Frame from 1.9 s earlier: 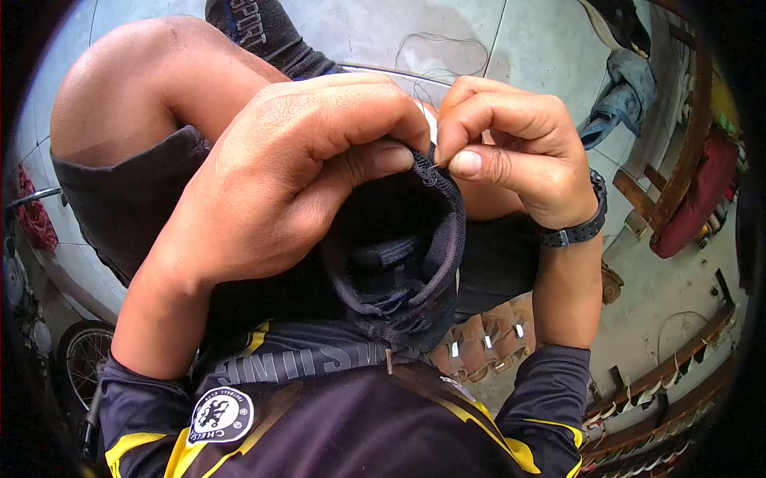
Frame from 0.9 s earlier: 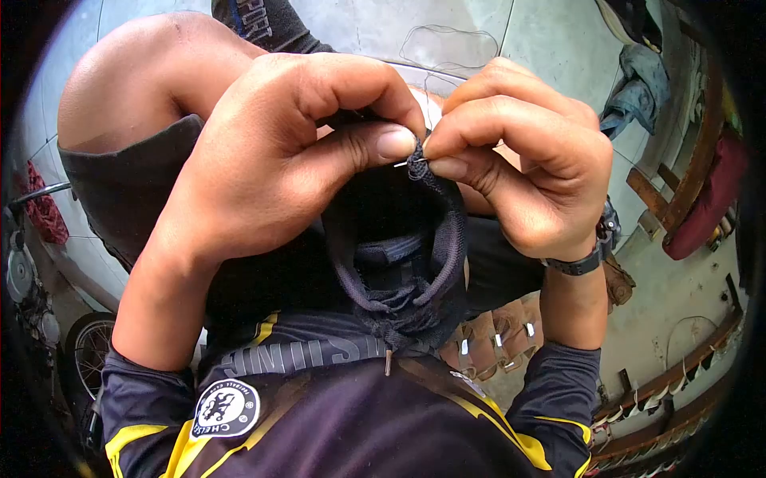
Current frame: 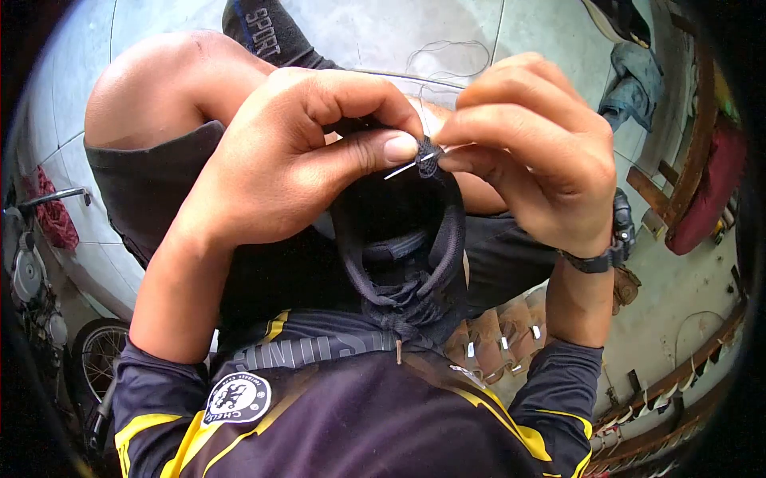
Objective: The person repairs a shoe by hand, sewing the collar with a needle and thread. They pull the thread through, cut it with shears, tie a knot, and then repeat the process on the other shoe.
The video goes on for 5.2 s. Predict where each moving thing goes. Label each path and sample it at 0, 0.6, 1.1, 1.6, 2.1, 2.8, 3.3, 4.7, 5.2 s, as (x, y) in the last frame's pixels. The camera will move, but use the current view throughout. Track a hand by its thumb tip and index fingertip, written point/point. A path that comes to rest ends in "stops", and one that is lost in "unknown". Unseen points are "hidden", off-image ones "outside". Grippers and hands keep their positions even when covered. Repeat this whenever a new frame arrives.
black sneaker with white sole: (401, 251) (384, 376) (368, 396) (368, 365) (354, 356) (354, 362) (358, 353) (383, 389) (370, 364)
sewing needle with black thread: (409, 165) (399, 322) (352, 332) (313, 312) (306, 293) (293, 309) (300, 280) (289, 375) hidden
left hand: (411, 154)/(406, 146) (387, 306)/(372, 284) (330, 331)/(316, 313) (306, 289)/(297, 274) (301, 278)/(293, 265) (300, 287)/(313, 263) (301, 262)/(303, 254) (304, 265)/(292, 244) (319, 294)/(312, 267)
right hand: (466, 161)/(466, 125) (416, 317)/(408, 348) (370, 354)/(356, 372) (355, 294)/(345, 289) (372, 260)/(343, 280) (349, 273)/(336, 285) (350, 305)/(331, 303) (317, 362)/(296, 370) unknown

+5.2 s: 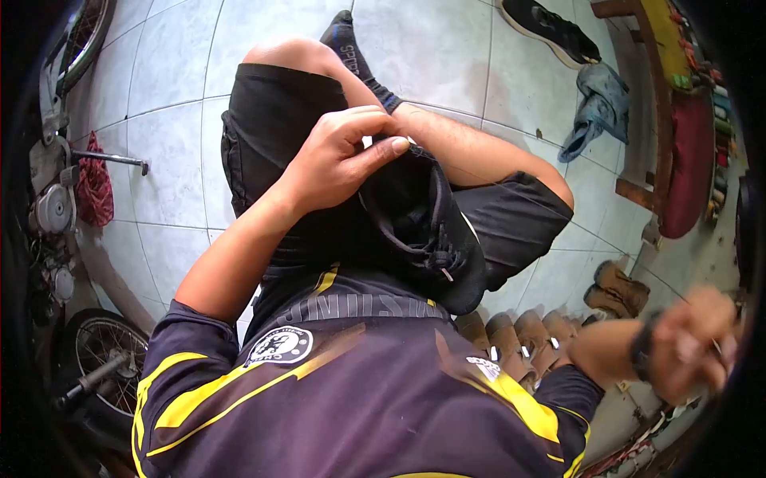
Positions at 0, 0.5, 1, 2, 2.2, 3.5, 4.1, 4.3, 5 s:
black sneaker with white sole: (426, 227) (433, 241) (429, 249) (459, 226) (461, 227) (448, 223) (454, 219) (453, 219) (454, 226)
sewing needle with black thread: (718, 349) hidden hidden hidden hidden (573, 297) (491, 208) (493, 255) (484, 388)
left hand: (403, 147)/(397, 144) (410, 156)/(407, 148) (421, 160)/(421, 144) (421, 72)/(442, 80) (426, 92)/(450, 72) (444, 102)/(444, 89) (445, 97)/(443, 85) (446, 98)/(442, 83) (453, 117)/(443, 97)

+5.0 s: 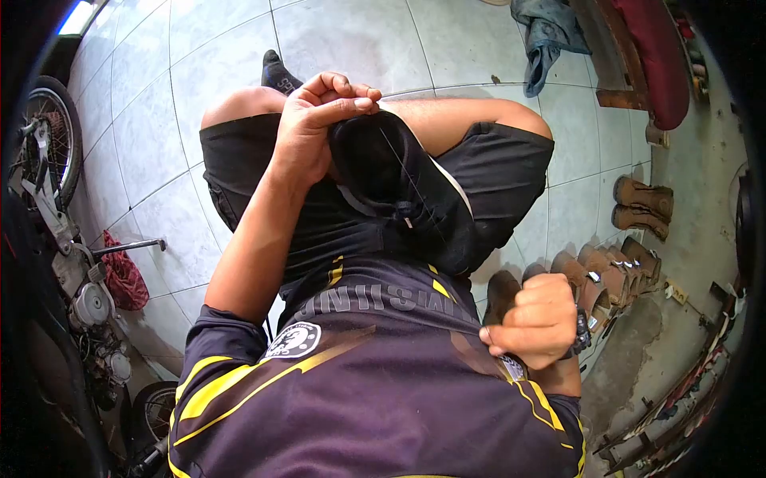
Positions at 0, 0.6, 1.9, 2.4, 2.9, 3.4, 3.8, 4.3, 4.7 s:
black sneaker with white sole: (405, 194) (406, 194) (407, 196) (407, 194) (412, 189) (411, 185) (407, 181) stops
sewing needle with black thread: (486, 337) (567, 395) hidden (654, 235) (619, 225) (651, 124) (584, 21) hidden hidden
left hand: (363, 103)/(347, 92) (369, 107)/(353, 93) (375, 128)/(375, 109) (368, 95)/(371, 95) (368, 85)/(374, 90) (364, 74)/(377, 82) (363, 86)/(369, 90) (363, 81)/(372, 84) (337, 73)/(342, 63)
right hand: (486, 348)/(491, 331) (560, 406)/(561, 396) unknown

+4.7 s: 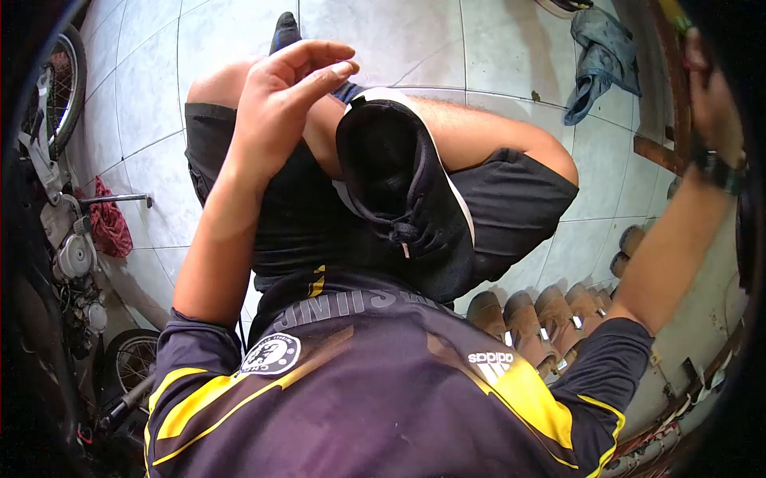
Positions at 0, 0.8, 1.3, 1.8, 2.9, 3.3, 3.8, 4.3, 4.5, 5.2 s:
black sneaker with white sole: (407, 201) (407, 201) (407, 201) (407, 201) (407, 201) (407, 201) (403, 183) (403, 193) stops
sewing needle with black thread: hidden (510, 42) (529, 46) (519, 50) (444, 74) (437, 57) (447, 49) (398, 78) (396, 71) (402, 75)
left hand: (344, 68)/(355, 53) (446, 68)/outside (487, 26)/outside (513, 82)/(532, 14) (446, 73)/(436, 22) (372, 88)/(393, 68) (388, 93)/(386, 89) (392, 92)/(399, 88) (388, 82)/(391, 69) (377, 117)/(374, 92)

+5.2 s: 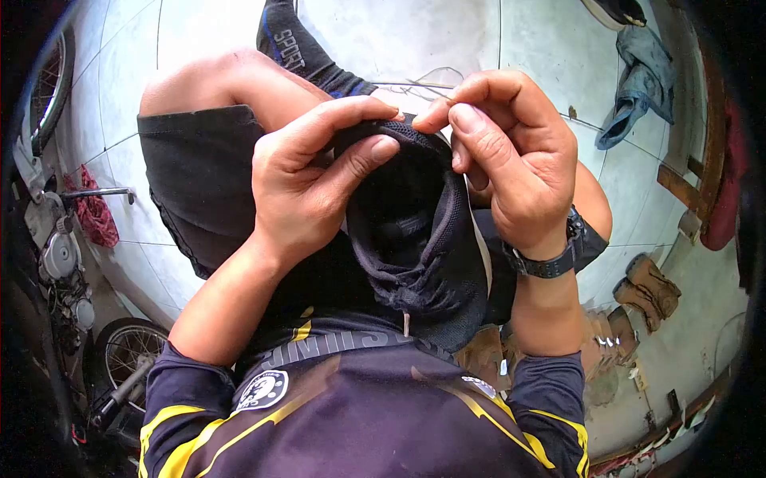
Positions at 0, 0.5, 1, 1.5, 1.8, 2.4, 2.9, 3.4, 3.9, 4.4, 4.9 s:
sewing needle with black thread: (438, 93) (456, 78) (436, 147) (448, 120) (436, 143) (419, 132) (412, 125) (398, 127) (391, 137) (384, 149) (387, 155)
left hand: (390, 149)/(388, 110) (408, 170)/(409, 127) (410, 167)/(405, 127) (407, 163)/(403, 126) (409, 172)/(405, 125) (391, 155)/(405, 123) (386, 154)/(404, 125) (377, 151)/(395, 122) (370, 151)/(381, 129) (371, 162)/(376, 137) (373, 169)/(374, 145)
right hand: (465, 111)/(450, 92) (475, 97)/(459, 80) (466, 155)/(467, 136) (463, 140)/(448, 105) (475, 149)/(451, 111) (467, 163)/(439, 102) (464, 171)/(426, 96) (449, 149)/(414, 94) (438, 155)/(410, 98) (434, 171)/(397, 115) (434, 183)/(389, 128)

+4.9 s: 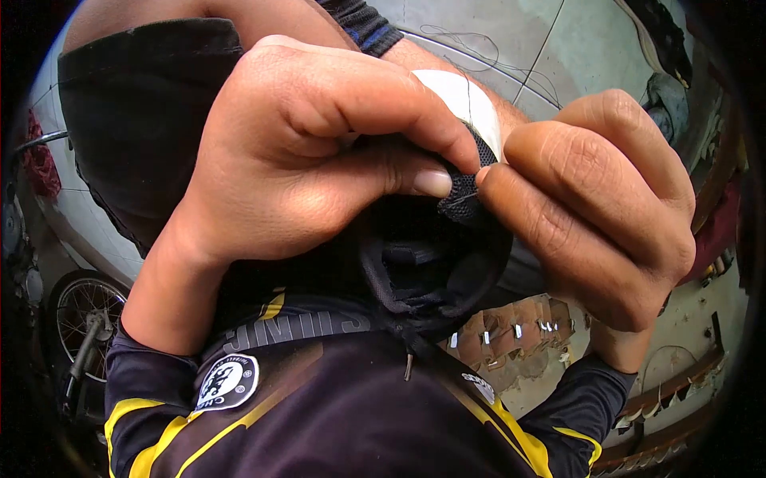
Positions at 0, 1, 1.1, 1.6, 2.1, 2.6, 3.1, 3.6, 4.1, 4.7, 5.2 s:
black sneaker with white sole: (433, 244) (432, 264) (429, 266) (417, 284) (481, 302) (454, 106) (460, 53) (460, 55) stops
sewing needle with black thread: (472, 190) (500, 194) (490, 198) (463, 219) (532, 185) outside outside outside outside stops
left hand: (431, 190)/(448, 160) (466, 197)/(483, 171) (458, 192)/(471, 167) (471, 223)/(474, 182) (538, 195)/(541, 151) outside outside outside outside outside outside
right hand: (518, 248)/(498, 162) (531, 227)/(550, 174) (518, 215)/(541, 171) (484, 214)/(502, 187) (561, 178)/(583, 173) outside outside outside outside stops

